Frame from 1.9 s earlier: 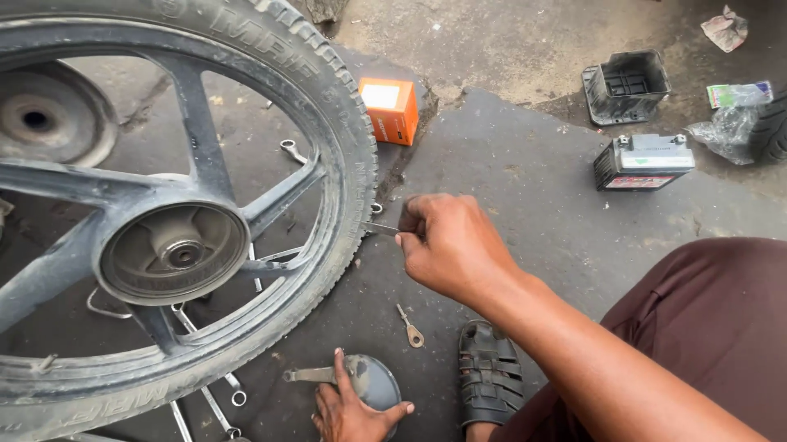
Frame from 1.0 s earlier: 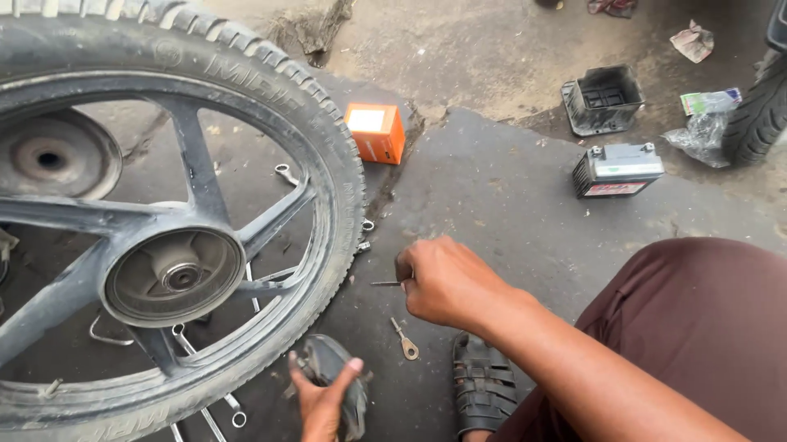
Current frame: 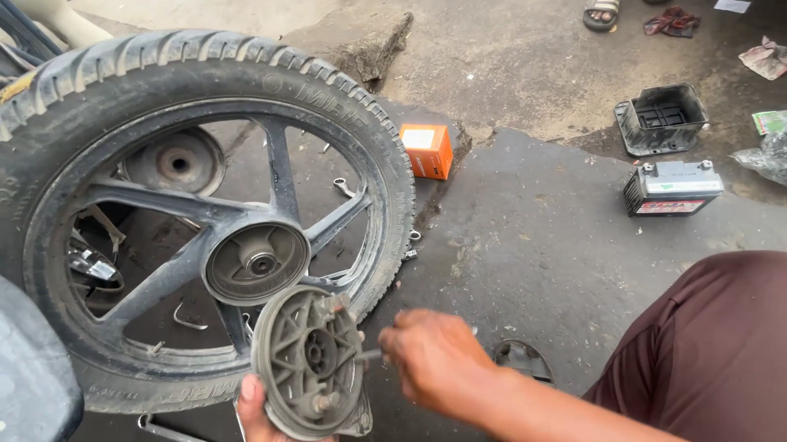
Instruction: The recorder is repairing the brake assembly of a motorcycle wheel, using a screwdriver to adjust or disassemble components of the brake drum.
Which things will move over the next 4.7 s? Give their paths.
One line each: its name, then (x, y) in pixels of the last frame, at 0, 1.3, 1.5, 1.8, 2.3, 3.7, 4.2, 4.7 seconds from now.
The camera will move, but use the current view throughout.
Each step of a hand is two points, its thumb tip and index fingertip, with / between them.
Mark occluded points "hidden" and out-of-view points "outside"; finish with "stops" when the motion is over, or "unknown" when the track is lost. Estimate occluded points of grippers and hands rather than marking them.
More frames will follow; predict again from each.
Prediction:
round grey metal brake plate: (312, 359) (323, 356) (325, 358) (327, 358) (333, 347) (371, 348) (366, 349) (364, 347)
thin flat metal blade tool: (370, 355) (370, 392) (367, 392) (362, 392) (362, 369) (391, 355) hidden hidden
left hand: (253, 383)/(304, 324) (254, 351)/(310, 311) (256, 354)/(307, 316) (248, 361)/(295, 316) (280, 335)/(326, 309) (320, 323)/(364, 315) (317, 325)/(367, 319) (321, 319)/(378, 312)
right hand: (403, 368)/(390, 354) (403, 398)/(392, 379) (413, 387)/(400, 374) (398, 402)/(386, 384) (393, 376)/(390, 367) (401, 360)/(409, 357) (401, 372)/(404, 365) (410, 375)/(403, 356)

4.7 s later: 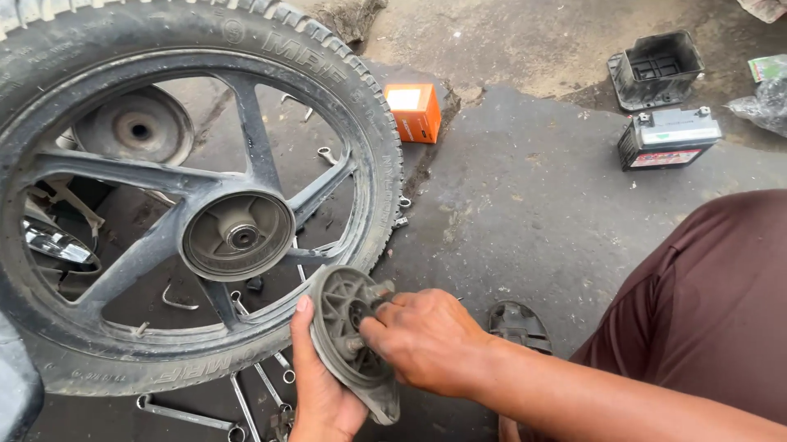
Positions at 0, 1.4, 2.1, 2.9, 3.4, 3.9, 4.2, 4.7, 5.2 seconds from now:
round grey metal brake plate: (349, 328) (344, 321) (347, 329) (345, 327) (349, 339) (351, 323) (337, 343) (335, 339) (343, 344)
thin flat metal blade tool: hidden hidden hidden (375, 341) (364, 358) (366, 337) (358, 363) (353, 358) hidden
left hand: (302, 300)/(364, 291) (309, 317)/(348, 295) (307, 318)/(345, 297) (295, 323)/(340, 296) (338, 344)/(342, 287) (320, 340)/(328, 276) (326, 360)/(328, 284) (327, 351)/(315, 282) unknown
right hand: (397, 355)/(390, 336) (393, 343)/(387, 336) (392, 353)/(388, 349) (402, 343)/(395, 342) (385, 358)/(383, 354) (403, 344)/(388, 335) (381, 367)/(384, 366) (386, 367)/(383, 360) (392, 365)/(395, 354)

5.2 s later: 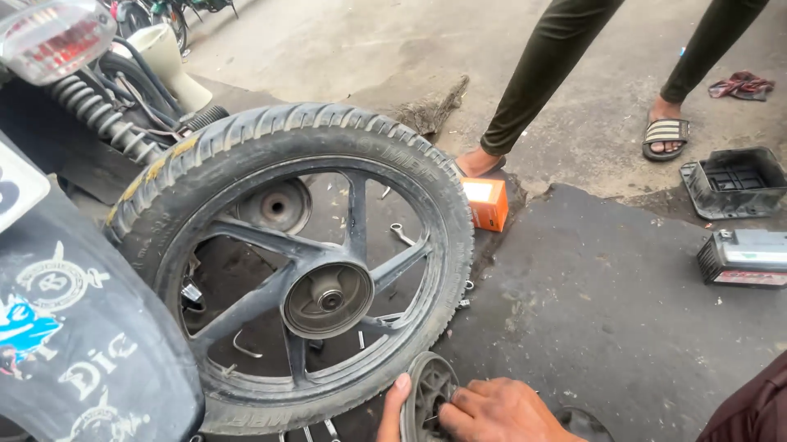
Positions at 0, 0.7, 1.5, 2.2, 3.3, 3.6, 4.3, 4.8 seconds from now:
round grey metal brake plate: (420, 401) (426, 409) (398, 394) (400, 388) (389, 395) (376, 397) (393, 389) (378, 386)
thin flat metal blade tool: hidden hidden (420, 440) (424, 418) hidden hidden (414, 417) hidden
right hand: (466, 431)/(470, 419) (450, 429)/(459, 430) outside/(431, 436) (451, 432)/(441, 422) outside/(425, 437) outside (448, 434)/(440, 426) (450, 440)/(447, 433)

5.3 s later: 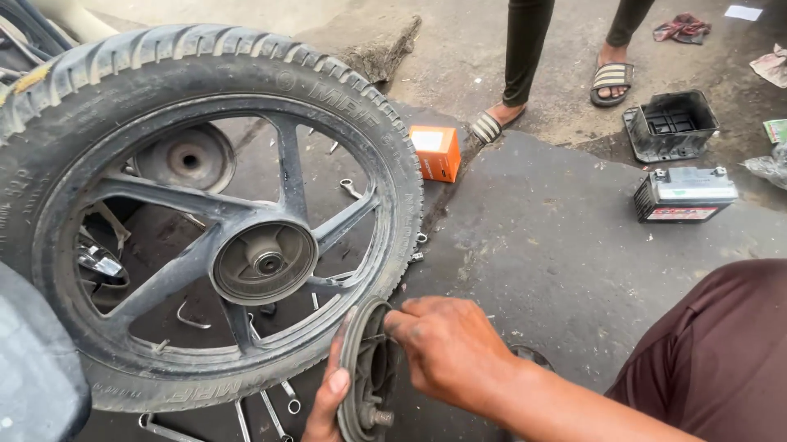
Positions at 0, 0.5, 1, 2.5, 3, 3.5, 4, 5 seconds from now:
round grey metal brake plate: (368, 371) (377, 384) (355, 370) (369, 367) (371, 368) (360, 371) (362, 370) (347, 374)
thin flat metal blade tool: hidden hidden (376, 339) (396, 344) (392, 353) (394, 322) (393, 337) (405, 338)
left hand: (327, 381)/(354, 321) (333, 373)/(348, 312) (312, 375)/(361, 328) (351, 404)/(337, 317) (371, 412)/(344, 324) (342, 403)/(335, 321) (356, 390)/(331, 319) (326, 337)/(352, 331)
right hand: (405, 352)/(398, 349) (421, 358)/(417, 355) (413, 345)/(400, 335) (407, 356)/(416, 359) (400, 362)/(413, 369) (415, 333)/(418, 333) (412, 348)/(417, 346) (425, 346)/(429, 345)

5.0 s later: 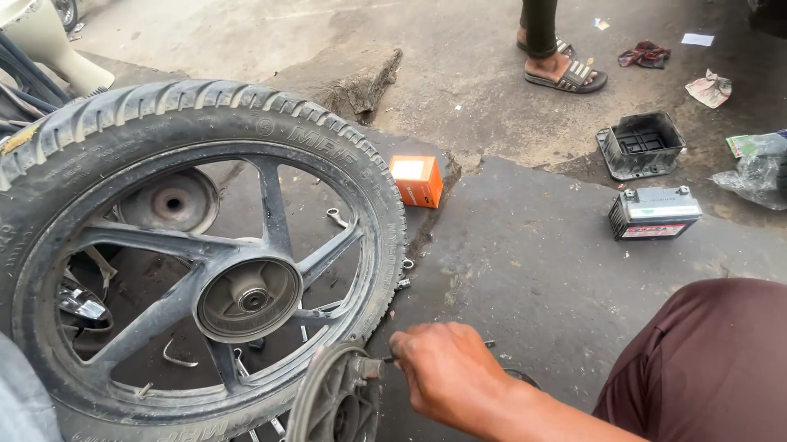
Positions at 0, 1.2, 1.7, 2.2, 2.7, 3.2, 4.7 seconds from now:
thin flat metal blade tool: (389, 359) (383, 352) (382, 371) (379, 394) (360, 373) (365, 400) (367, 371)
right hand: (408, 366)/(412, 365) (406, 359)/(410, 358) (406, 376)/(406, 376) (387, 391)/(398, 394) (386, 385)/(389, 377) (386, 402)/(389, 399) (383, 384)/(386, 378)

